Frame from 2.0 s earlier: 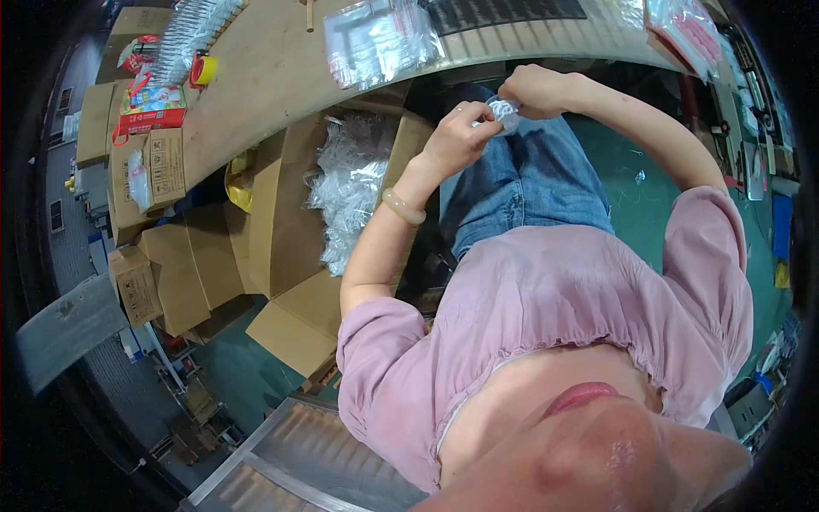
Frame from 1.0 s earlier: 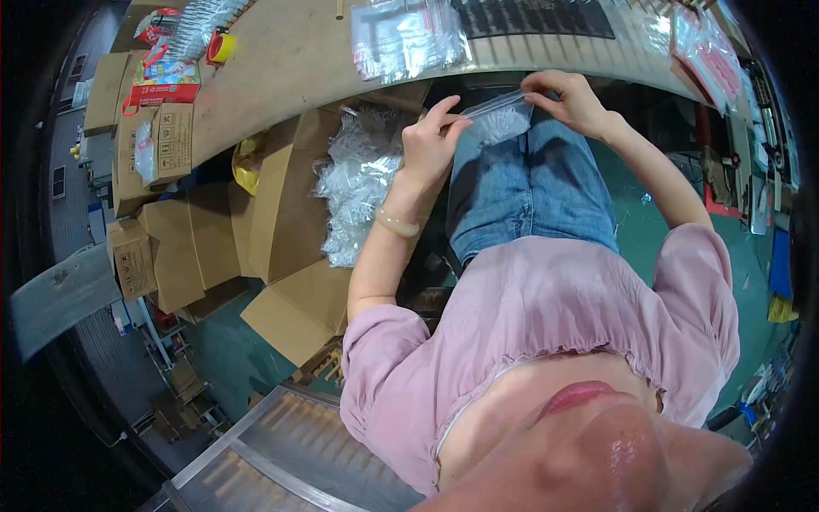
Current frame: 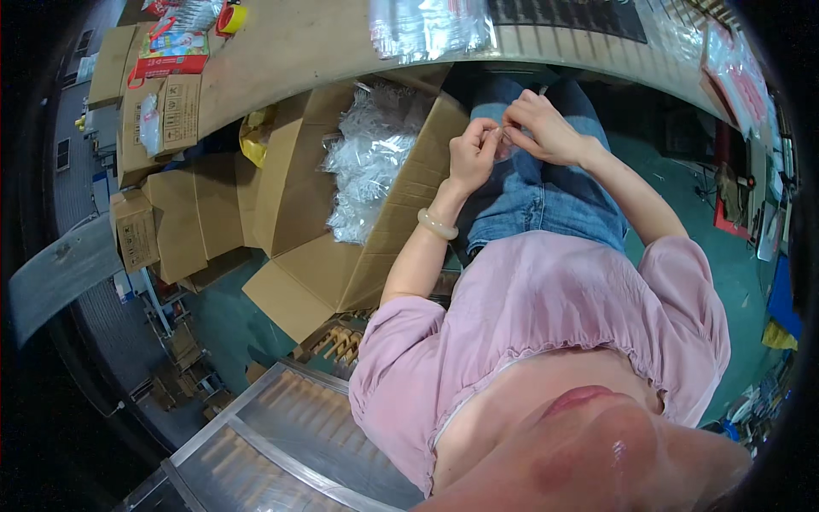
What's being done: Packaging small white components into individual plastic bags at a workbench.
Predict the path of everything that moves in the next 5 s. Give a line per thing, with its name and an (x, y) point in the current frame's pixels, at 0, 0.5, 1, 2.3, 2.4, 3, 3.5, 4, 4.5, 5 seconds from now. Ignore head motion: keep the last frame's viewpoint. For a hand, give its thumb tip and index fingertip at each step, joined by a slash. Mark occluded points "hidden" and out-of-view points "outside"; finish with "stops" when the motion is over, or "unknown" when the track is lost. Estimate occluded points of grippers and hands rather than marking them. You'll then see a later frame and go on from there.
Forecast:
clear zip plastic bag: (504, 138) (357, 120) hidden hidden hidden hidden hidden hidden hidden hidden
bundle of small white components: (413, 124) (364, 132) hidden hidden hidden hidden hidden hidden hidden hidden
clear zip plastic bag: hidden hidden (414, 15) (561, 96) (561, 94) (560, 111) (557, 114) (570, 114) (573, 120) (578, 123)
bundle of small white components: hidden hidden hidden hidden hidden outside (656, 17) (587, 113) (582, 116) (584, 120)
left hand: (497, 130)/(498, 129) (328, 111)/(314, 107) (432, 45)/(432, 42) (550, 96)/(552, 99) (543, 93)/(542, 93) (533, 111)/(530, 109) (544, 106)/(544, 100) (565, 102)/(564, 97) (567, 106)/(566, 103) (569, 106)/(569, 103)
right hand: (511, 134)/(512, 127) (562, 114)/(563, 114) (520, 117)/(520, 118) (574, 102)/(573, 87) (587, 107)/(587, 84) outside (640, 20)/(645, 14) (590, 121)/(582, 98) (588, 134)/(575, 114) (593, 136)/(576, 107)

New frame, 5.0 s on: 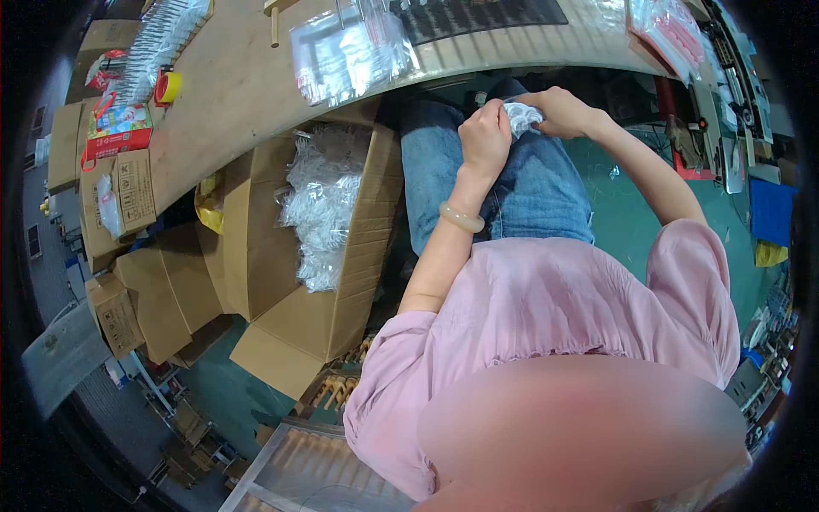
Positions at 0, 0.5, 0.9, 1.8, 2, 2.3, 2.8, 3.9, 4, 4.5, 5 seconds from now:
clear zip plastic bag: (516, 122) (517, 119) (512, 125) (447, 146) (444, 158) (444, 160) hidden hidden hidden hidden hidden
bundle of small white components: (521, 116) (517, 121) (510, 128) (446, 150) (442, 154) (443, 159) hidden hidden hidden hidden hidden
clear zip plastic bag: hidden hidden hidden hidden hidden hidden hidden (434, 111) (468, 120) (480, 105) (476, 108)
left hand: (503, 107)/(502, 105) (502, 108)/(502, 105) (493, 142)/(495, 130) (421, 142)/(422, 140) (433, 153)/(435, 156) (432, 151)/(431, 154) (322, 130)/(305, 120) (460, 134)/(454, 126) (467, 128)/(463, 120) (475, 107)/(479, 108) (458, 110)/(454, 108)
right hand: (533, 130)/(510, 106) (541, 121)/(521, 102) (541, 116)/(532, 112) (482, 138)/(481, 133) (458, 156)/(456, 147) (450, 153)/(453, 148) (480, 137)/(484, 132) (457, 127)/(462, 133) (465, 120)/(472, 126) (488, 100)/(484, 101) (525, 21)/outside

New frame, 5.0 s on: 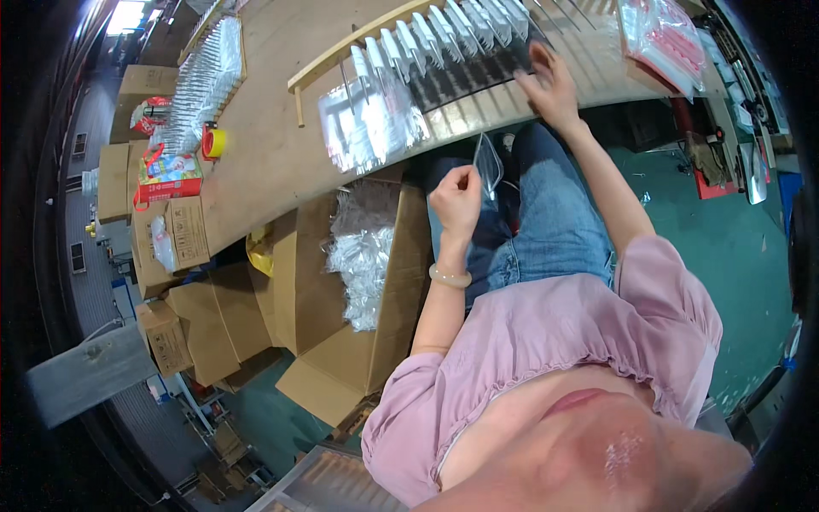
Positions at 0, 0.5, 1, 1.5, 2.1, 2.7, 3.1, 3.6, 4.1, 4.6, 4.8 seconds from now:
clear zip plastic bag: (488, 165) (492, 172) (511, 160) (495, 164) (518, 169) (522, 171) (515, 179) (499, 170) (467, 180) (464, 215) (464, 213)
bundle of small white components: (511, 17) (503, 6) (549, 132) (514, 165) (519, 161) (520, 175) (513, 182) (498, 176) (463, 186) (463, 210) (463, 219)
left hand: (471, 169)/(468, 167) (475, 181)/(473, 179) (502, 166)/(501, 159) (489, 166)/(487, 161) (500, 159)/(500, 155) (501, 163)/(501, 159) (496, 167)/(496, 162) (482, 186)/(480, 175) (440, 184)/(438, 180) (453, 203)/(456, 203) (446, 206)/(448, 207)
right hand: (520, 72)/(537, 41) (483, 13)/outside (547, 135)/(544, 107) (528, 163)/(501, 148) (539, 167)/(519, 152) (536, 162)/(532, 160) (537, 165)/(519, 156) (536, 160)/(525, 152) (501, 160)/(501, 156) (468, 204)/(466, 197) (467, 206)/(468, 199)

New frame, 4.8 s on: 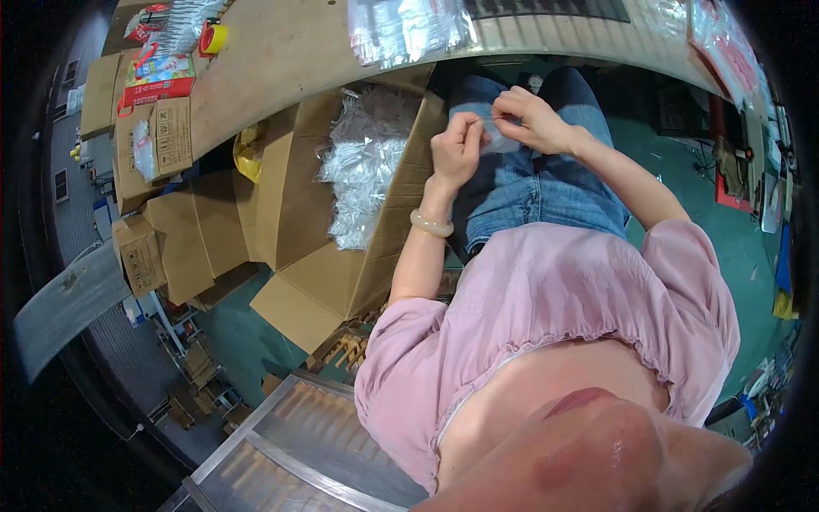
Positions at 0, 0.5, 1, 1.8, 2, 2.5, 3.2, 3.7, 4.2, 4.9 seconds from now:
clear zip plastic bag: hidden hidden (396, 18) (523, 94) (533, 93) (531, 87) (525, 99) (549, 104) (560, 108) (560, 109)
bundle of small white components: hidden hidden hidden hidden hidden hidden outside (568, 107) (564, 100) (560, 112)
left hand: (478, 122)/(479, 124) (346, 93)/(338, 90) (422, 39)/(419, 38) (525, 104)/(522, 99) (527, 91)/(528, 93) (515, 88)/(510, 88) (515, 102)/(512, 98) (545, 96)/(544, 90) (546, 93)/(546, 89) (544, 120)/(544, 108)
right hand: (502, 127)/(504, 120) (533, 103)/(536, 103) (516, 98)/(514, 98) (525, 99)/(533, 106) (541, 84)/(538, 88) (556, 60)/(566, 29) outside (577, 112)/(559, 92) (580, 123)/(561, 98) (594, 105)/(579, 96)

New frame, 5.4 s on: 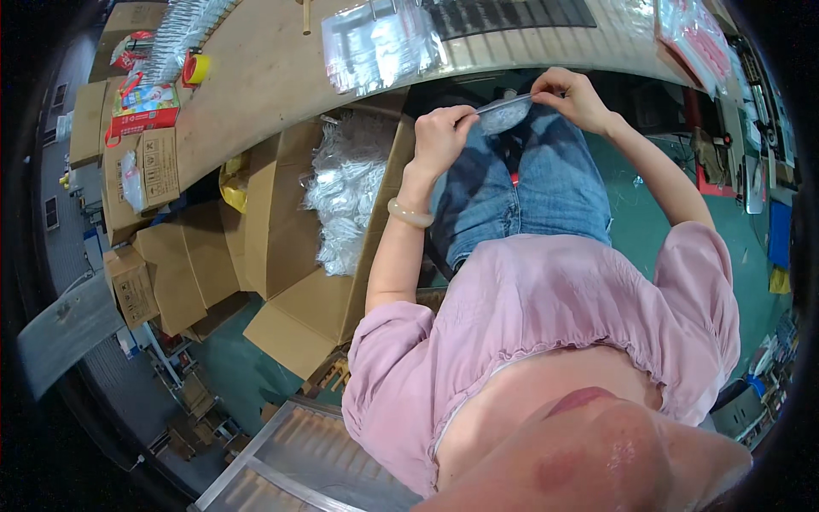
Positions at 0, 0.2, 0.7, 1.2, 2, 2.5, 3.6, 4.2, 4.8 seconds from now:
clear zip plastic bag: (503, 114) (475, 117) (468, 154) (385, 166) hidden hidden hidden hidden hidden
bundle of small white components: (504, 118) (474, 120) (433, 150) (396, 180) hidden hidden hidden hidden hidden
clear zip plastic bag: hidden hidden hidden hidden (387, 58) (425, 104) (483, 101) (475, 99) (468, 116)
left hand: (474, 117)/(470, 113) (447, 111)/(444, 110) (461, 142)/(464, 144) (347, 166)/(349, 167) (406, 84)/(407, 79) (435, 136)/(435, 126) (481, 97)/(479, 98) (453, 102)/(451, 102) (456, 125)/(454, 122)
right hand: (538, 99)/(537, 95) (513, 102)/(513, 98) (471, 145)/(470, 137) (508, 121)/(511, 118) (480, 109)/(482, 111) (454, 110)/(458, 115) (498, 95)/(498, 82) (502, 72)/(505, 41) outside

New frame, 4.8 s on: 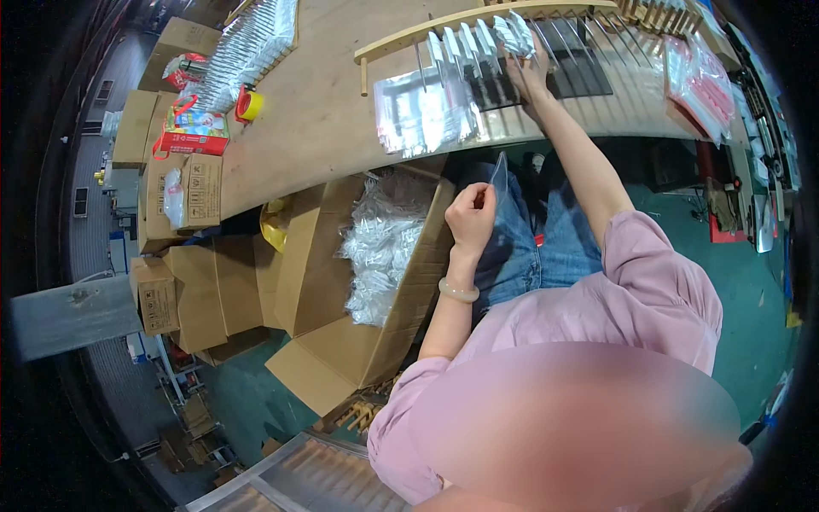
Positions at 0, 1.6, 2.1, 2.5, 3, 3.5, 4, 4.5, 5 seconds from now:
clear zip plastic bag: (499, 182) (546, 183) (547, 182) (548, 192) (517, 182) (490, 203) (492, 216) (377, 224) hidden
bundle of small white components: (514, 36) (548, 178) (547, 183) (547, 196) (518, 188) (488, 208) (435, 221) (385, 233) hidden
left hand: (488, 189)/(487, 187) (533, 169)/(533, 166) (533, 168)/(533, 165) (532, 191)/(533, 185) (494, 184)/(490, 172) (471, 199)/(473, 195) (482, 208)/(483, 208) (351, 229)/(345, 227) (430, 108)/(428, 107)
right hand: (502, 46)/(514, 30) (567, 182)/(558, 159) (567, 184)/(560, 161) (575, 175)/(565, 171) (547, 166)/(544, 162) (525, 188)/(525, 185) (498, 208)/(504, 204) (537, 187)/(539, 186) (507, 202)/(509, 199)

